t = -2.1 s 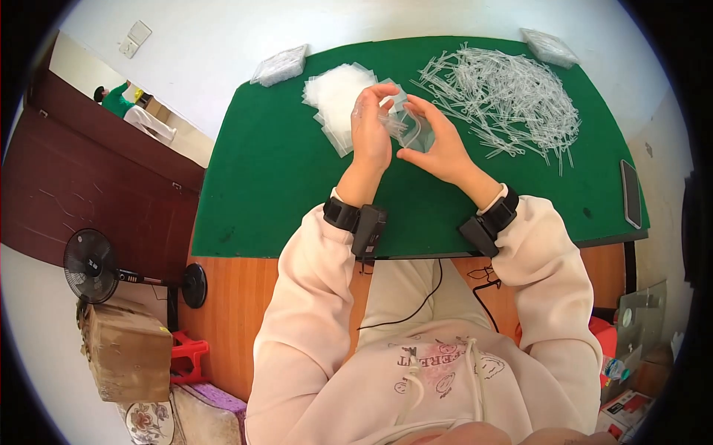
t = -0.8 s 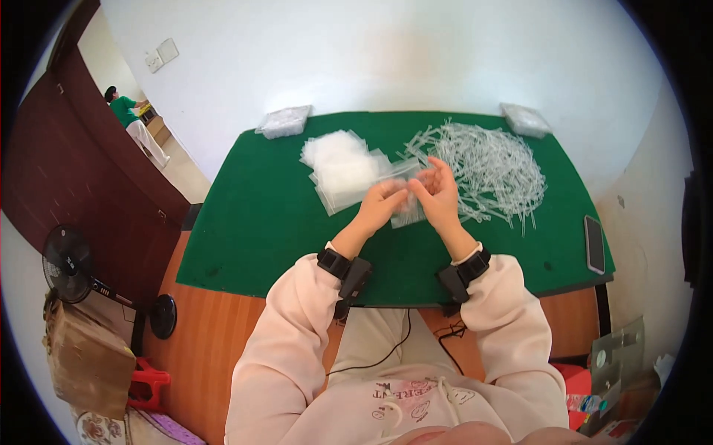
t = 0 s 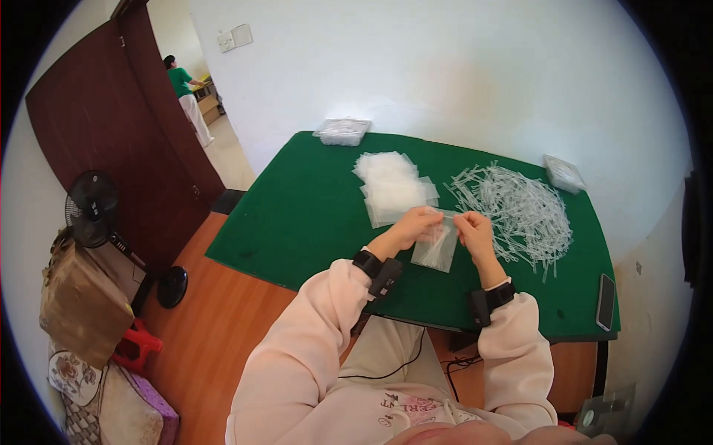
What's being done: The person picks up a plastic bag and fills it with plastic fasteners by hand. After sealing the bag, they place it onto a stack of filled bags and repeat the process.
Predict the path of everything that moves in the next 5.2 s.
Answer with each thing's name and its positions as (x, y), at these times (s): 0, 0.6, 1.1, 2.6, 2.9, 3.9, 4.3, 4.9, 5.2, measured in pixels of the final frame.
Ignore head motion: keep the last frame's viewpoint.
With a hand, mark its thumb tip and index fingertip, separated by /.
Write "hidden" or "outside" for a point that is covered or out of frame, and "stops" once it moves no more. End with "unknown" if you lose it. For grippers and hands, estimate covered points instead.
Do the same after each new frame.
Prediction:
clear zip bag with plastic fasteners: (436, 241) (439, 253) (442, 256) (444, 261) stops
left hand: (443, 215)/(444, 221) (444, 223)/(445, 229) (445, 226)/(441, 236) (449, 235)/(442, 241) stops

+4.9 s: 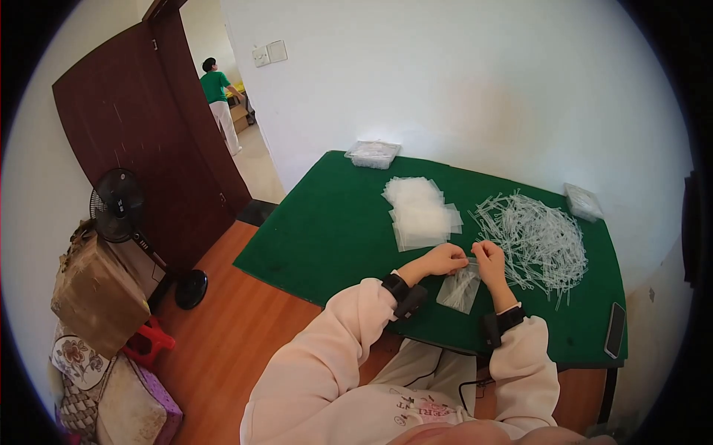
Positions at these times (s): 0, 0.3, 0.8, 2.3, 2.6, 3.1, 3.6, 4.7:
right hand: (474, 245)/(475, 254) (475, 246)/(476, 255) (477, 246)/(478, 255) (466, 267)/(470, 266) (467, 265)/(470, 266) (479, 256)/(482, 261) (472, 253)/(473, 260) (476, 263)/(478, 262)

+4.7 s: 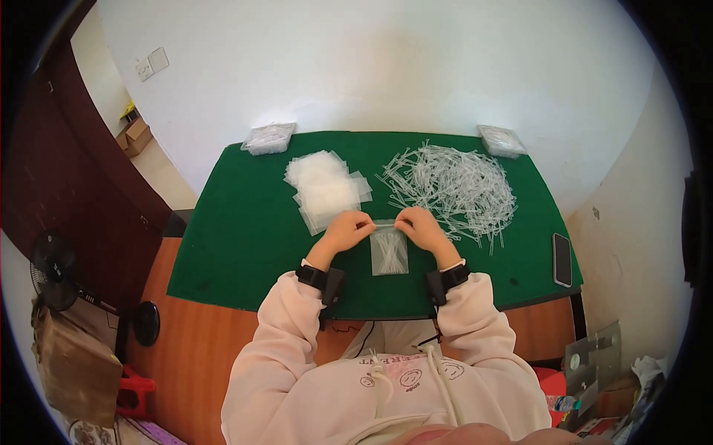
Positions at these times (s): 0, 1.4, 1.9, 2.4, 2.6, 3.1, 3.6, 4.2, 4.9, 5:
clear zip bag with plastic fasteners: (389, 248) (388, 262) (391, 252) (395, 254) (396, 251) (396, 246) (397, 247) (391, 257) (293, 200) (268, 199)
left hand: (372, 225)/(368, 227) (382, 239)/(379, 241) (379, 227)/(378, 233) (382, 231)/(379, 231) (381, 230)/(377, 230) (376, 229)/(372, 229) (377, 232)/(372, 232) (383, 238)/(378, 237) (281, 194)/(284, 203) (253, 193)/(257, 202)

